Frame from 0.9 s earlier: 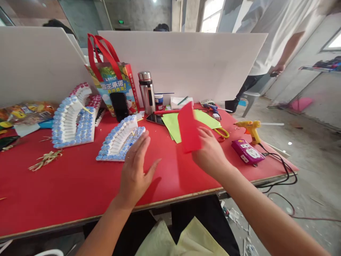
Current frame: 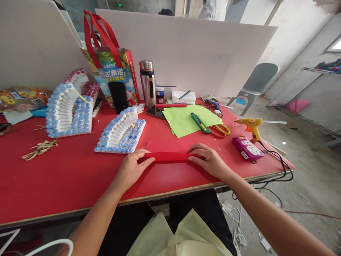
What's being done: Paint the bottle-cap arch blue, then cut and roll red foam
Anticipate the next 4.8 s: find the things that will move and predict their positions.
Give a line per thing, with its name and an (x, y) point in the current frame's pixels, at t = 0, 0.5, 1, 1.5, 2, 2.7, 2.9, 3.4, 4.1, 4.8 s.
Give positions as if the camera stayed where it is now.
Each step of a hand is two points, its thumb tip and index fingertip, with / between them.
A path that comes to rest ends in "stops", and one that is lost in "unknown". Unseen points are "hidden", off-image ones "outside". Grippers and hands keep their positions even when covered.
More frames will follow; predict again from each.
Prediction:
left hand: (155, 158)/(154, 159) (154, 153)/(151, 153) (151, 154)/(151, 149) (150, 157)/(152, 158) (150, 155)/(147, 144) (152, 155)/(144, 163) (152, 154)/(146, 160) (151, 153)/(149, 158) stops
right hand: (190, 157)/(189, 159) (191, 151)/(191, 155) (190, 149)/(192, 153) (189, 149)/(193, 153) (191, 149)/(194, 153) (191, 149)/(192, 153) (190, 149)/(190, 153) (188, 151)/(188, 152) (191, 149)/(199, 158) (191, 149)/(194, 155)

